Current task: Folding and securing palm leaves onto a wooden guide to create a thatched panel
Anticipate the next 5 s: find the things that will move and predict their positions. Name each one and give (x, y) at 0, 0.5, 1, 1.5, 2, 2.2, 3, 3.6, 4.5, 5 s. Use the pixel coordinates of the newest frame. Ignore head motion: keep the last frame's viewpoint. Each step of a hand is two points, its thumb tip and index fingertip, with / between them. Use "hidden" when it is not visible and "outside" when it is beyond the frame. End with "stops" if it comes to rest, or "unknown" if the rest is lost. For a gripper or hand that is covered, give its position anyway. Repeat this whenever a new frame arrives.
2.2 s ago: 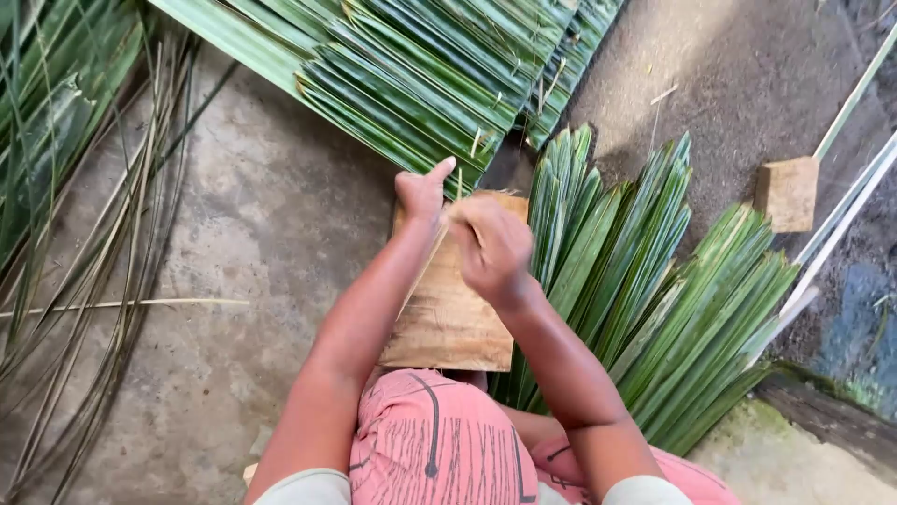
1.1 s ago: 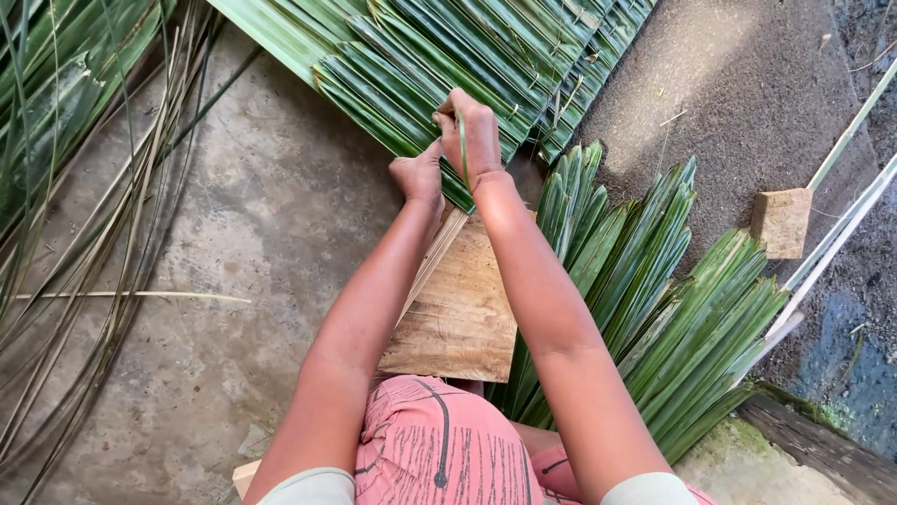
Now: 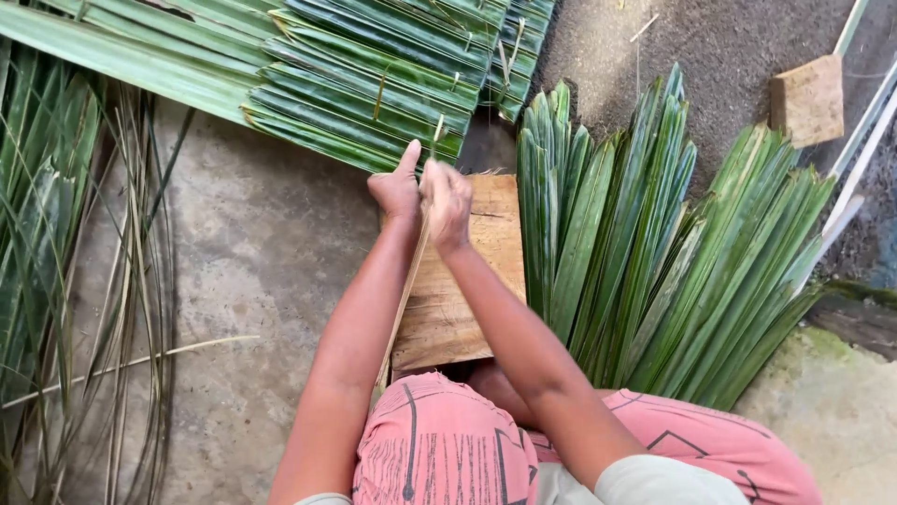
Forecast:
thatched palm panel on wooden slat: (378, 77) (384, 67) (383, 62) (400, 31) outside outside (416, 135) stops
thin green stitching strip: (432, 151) (410, 161) (409, 118) stops
left hand: (416, 145)/(404, 162) (419, 133)/(409, 162) (413, 134)/(404, 157) (413, 255)/(410, 235) (428, 243)/(418, 225) (439, 235)/(431, 214) (491, 258)/(477, 242) (448, 157)/(433, 127) (420, 265)/(415, 249) (422, 236)/(420, 216)
right hand: (435, 161)/(425, 194) (431, 229)/(443, 265) (490, 213)/(438, 218) (576, 69)/(572, 70) (476, 130)/(487, 120) (661, 49)/(684, 72) (619, 241)/(627, 213) (742, 211)/(752, 193) (515, 271)/(551, 253) (575, 278)/(574, 267)

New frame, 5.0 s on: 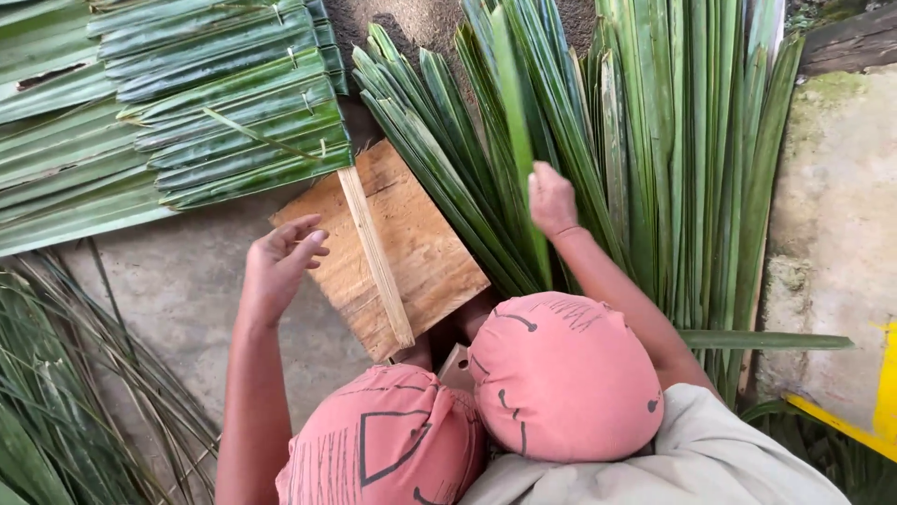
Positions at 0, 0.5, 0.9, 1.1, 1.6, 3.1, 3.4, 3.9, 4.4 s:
long green palm leaf: (519, 126) (563, 89) (471, 187) (427, 198) (422, 179) (427, 173) (429, 174) stops
left hand: (319, 238)/(317, 220) (356, 270)/(358, 254) (340, 228)/(335, 210) (305, 207)/(301, 207) (314, 187)/(312, 198) (336, 181)/(340, 200) (338, 189)/(345, 204) (334, 184)/(333, 221) (339, 193)/(347, 200)
right hand: (532, 175)/(529, 164) (551, 41)/(530, 4) (378, 202)/(385, 205) (387, 212)/(396, 195) (405, 152)/(410, 154) (362, 205)/(364, 182) (365, 206)/(365, 184) (384, 201)/(390, 173) (362, 192)/(392, 175)

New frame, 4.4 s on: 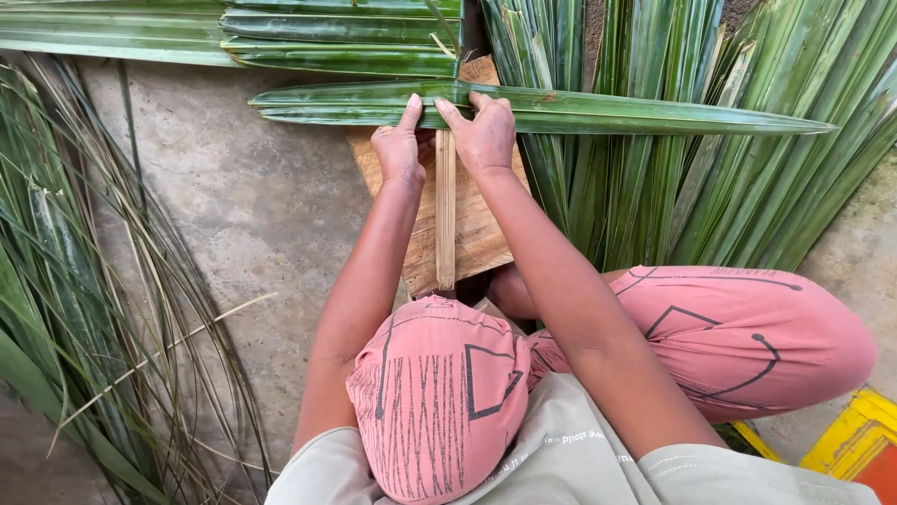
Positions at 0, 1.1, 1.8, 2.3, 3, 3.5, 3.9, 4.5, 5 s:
thatched palm panel on wooden slat: (343, 35) (343, 35) (343, 35) (336, 3) (345, 0) outside outside outside outside
long green palm leaf: (519, 109) (390, 102) (324, 120) (319, 125) (317, 101) (319, 77) (313, 67) (304, 75) (303, 83)
left hand: (413, 99)/(417, 109) (257, 134)/(300, 129) (402, 88)/(378, 103) (386, 98)/(379, 120) (384, 79)/(372, 96) (390, 53)/(377, 73) (389, 49)/(374, 68) (396, 55)/(367, 74) (365, 79)/(365, 105)
right hand: (440, 105)/(472, 98) (447, 89)/(454, 88) (433, 103)/(443, 91) (439, 139)/(436, 123) (448, 117)/(442, 101) (445, 103)/(441, 87) (440, 51)/(442, 56) (545, 81)/(552, 73) (541, 122)/(567, 101)

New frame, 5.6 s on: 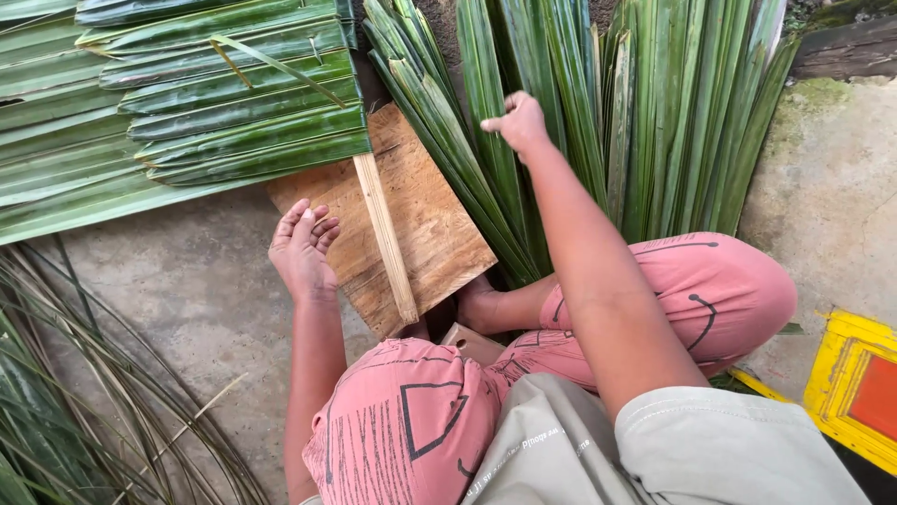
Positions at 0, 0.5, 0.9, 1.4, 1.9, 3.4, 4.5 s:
long green palm leaf: (488, 105) (690, 97) (449, 139) (465, 152) (475, 155) (469, 148) (480, 148)
left hand: (306, 212)/(302, 203) (353, 201)/(345, 183) (324, 228)/(303, 190) (276, 178)/(266, 188) (280, 173)/(279, 189) (355, 163)/(352, 192) (362, 163)/(361, 184)
right hand: (483, 126)/(504, 106) (479, 26)/outside (363, 202)/(351, 186) (386, 176)/(394, 155) (390, 177)/(394, 157) (399, 170)/(404, 150) (374, 171)/(392, 155)

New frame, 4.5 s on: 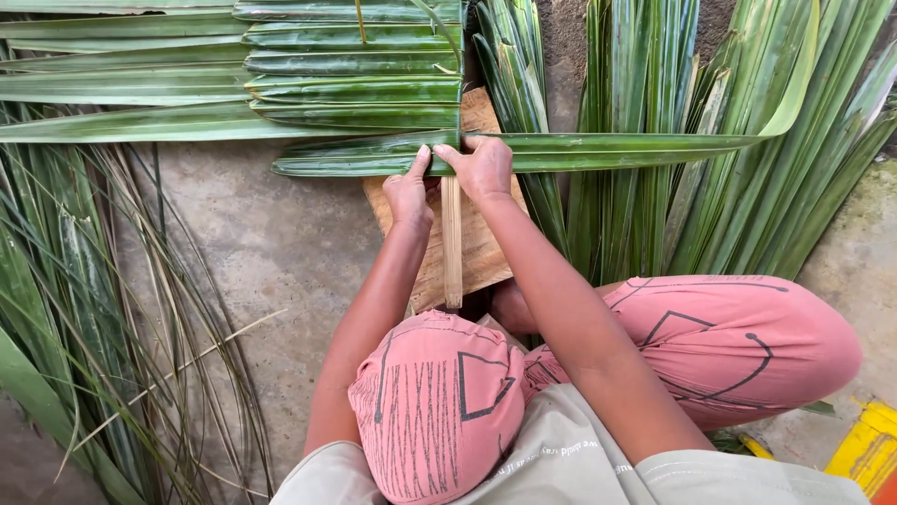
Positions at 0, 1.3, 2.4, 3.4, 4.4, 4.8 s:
long green palm leaf: (540, 151) (335, 156) (328, 163) (321, 167) (344, 159) (343, 158)
left hand: (424, 143)/(416, 163) (188, 230)/(201, 184) (415, 135)/(405, 147) (418, 139)/(415, 153) (412, 134)/(405, 152) (412, 134)/(405, 144)
right hand: (435, 152)/(454, 141) (448, 144)/(459, 139) (434, 129)/(454, 105) (413, 130)/(406, 117) (465, 154)/(456, 156) (453, 146)/(450, 129)

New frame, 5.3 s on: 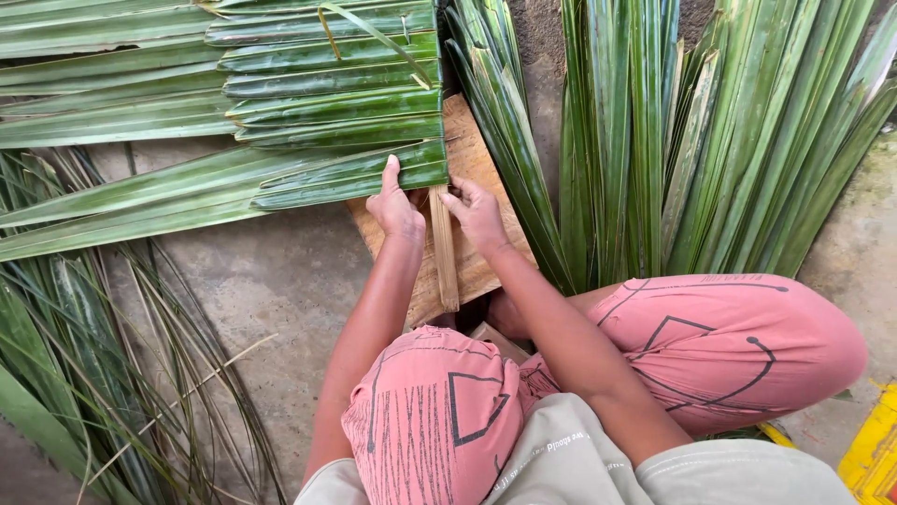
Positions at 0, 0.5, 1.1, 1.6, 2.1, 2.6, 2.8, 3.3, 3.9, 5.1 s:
thatched palm panel on wooden slat: (329, 77) (337, 76) (340, 89) (337, 94) (334, 92) (319, 86) (314, 95) (308, 89) (296, 90) (276, 95)
thin green stitching strip: (381, 38) (381, 38) (381, 38) (381, 38) (381, 38) (381, 38) (381, 38) (381, 38) (236, 56) (120, 109)
long green palm leaf: (325, 182) (331, 182) (330, 179) (325, 173) (324, 168) (312, 165) (308, 172) (304, 173) (296, 174) (291, 170)
left hand: (390, 152)/(380, 179) (399, 152)/(391, 177) (400, 143)/(391, 167) (403, 132)/(389, 160) (395, 132)/(390, 158) (385, 131)/(377, 155) (374, 124)/(364, 154) (373, 126)/(371, 140) (374, 118)/(370, 148) (370, 136)/(367, 141)
right hand: (439, 195)/(444, 174) (454, 176)/(447, 171) (449, 173)/(454, 161) (448, 164)/(452, 156) (445, 157)/(451, 149) (396, 119)/(407, 104) (402, 115)/(416, 104) (399, 114)/(410, 111) (389, 116)/(400, 108) (298, 65)/(299, 64)

